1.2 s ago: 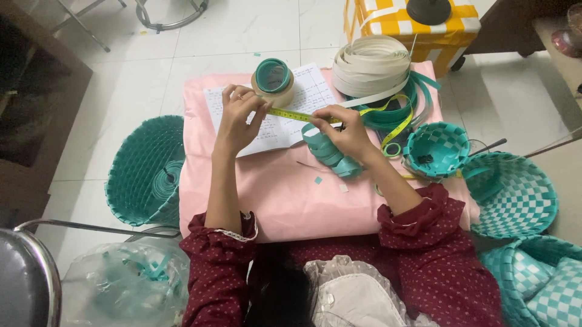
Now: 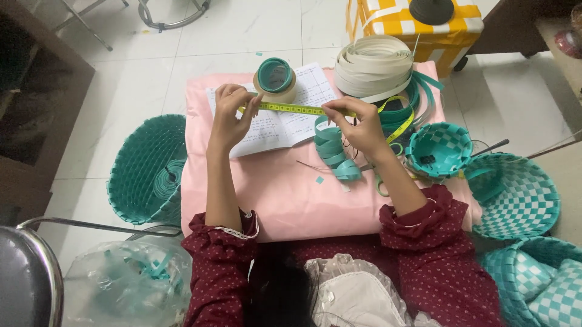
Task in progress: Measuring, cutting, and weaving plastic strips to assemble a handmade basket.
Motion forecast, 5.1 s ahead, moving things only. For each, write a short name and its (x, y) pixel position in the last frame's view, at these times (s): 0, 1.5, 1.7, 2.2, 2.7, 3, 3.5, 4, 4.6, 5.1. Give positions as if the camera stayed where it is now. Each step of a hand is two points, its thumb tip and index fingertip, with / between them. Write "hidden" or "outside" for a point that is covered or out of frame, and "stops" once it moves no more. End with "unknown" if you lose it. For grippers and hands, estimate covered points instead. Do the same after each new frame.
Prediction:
yellow measuring tape: (293, 109) (308, 116) (308, 117) (309, 121) (318, 126) (312, 122) (301, 114) (305, 123) (308, 118) (302, 116)
curled teal plastic strip: (331, 148) (341, 151) (339, 153) (342, 155) (338, 157) (340, 155) (344, 157) (342, 157) (337, 158) (326, 157)
left hand: (261, 94)/(259, 108) (289, 107)/(287, 112) (289, 109)/(286, 115) (290, 110)/(290, 114) (318, 124)/(315, 126) (298, 113)/(295, 118) (272, 101)/(271, 107) (282, 105)/(287, 95) (287, 109)/(286, 113) (276, 104)/(274, 111)
right hand: (327, 111)/(323, 106) (331, 118)/(328, 112) (330, 118)/(328, 114) (331, 121)/(327, 118) (325, 127)/(319, 123) (330, 122)/(323, 119) (336, 117)/(330, 114) (329, 122)/(322, 121) (331, 119)/(326, 120) (332, 119)/(327, 119)

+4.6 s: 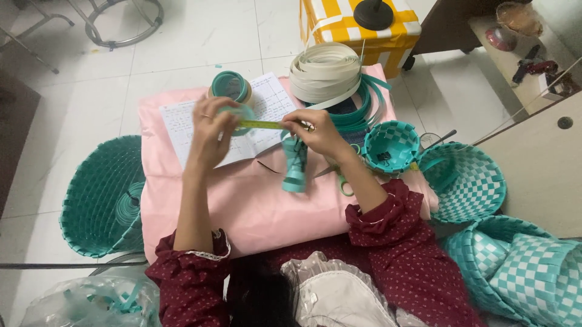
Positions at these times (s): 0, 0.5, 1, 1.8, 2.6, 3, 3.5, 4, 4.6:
yellow measuring tape: (262, 124) (257, 123) (267, 133) (270, 132) (272, 136) (281, 136) (282, 136) (278, 134) (276, 134)
curled teal plastic strip: (295, 160) (284, 160) (284, 161) (280, 162) stops
green-handled scissors: (336, 168) (336, 168) (336, 168) (336, 168) (336, 168) (336, 168) (339, 169) (328, 192) (324, 204)
left hand: (241, 117)/(240, 121) (229, 113)/(228, 121) (260, 125)/(262, 113) (262, 128)/(264, 132) (267, 131)/(269, 137) (268, 132)/(271, 138) (267, 132)/(270, 137) (264, 128)/(266, 135) (266, 129)/(265, 133)
right hand: (284, 123)/(279, 124) (286, 123)/(280, 124) (280, 130)/(274, 132) (281, 129)/(275, 129) (281, 134)/(276, 128) (341, 186)/(343, 180) (343, 196)/(351, 188) (327, 217)/(326, 213) (325, 214)/(329, 182)

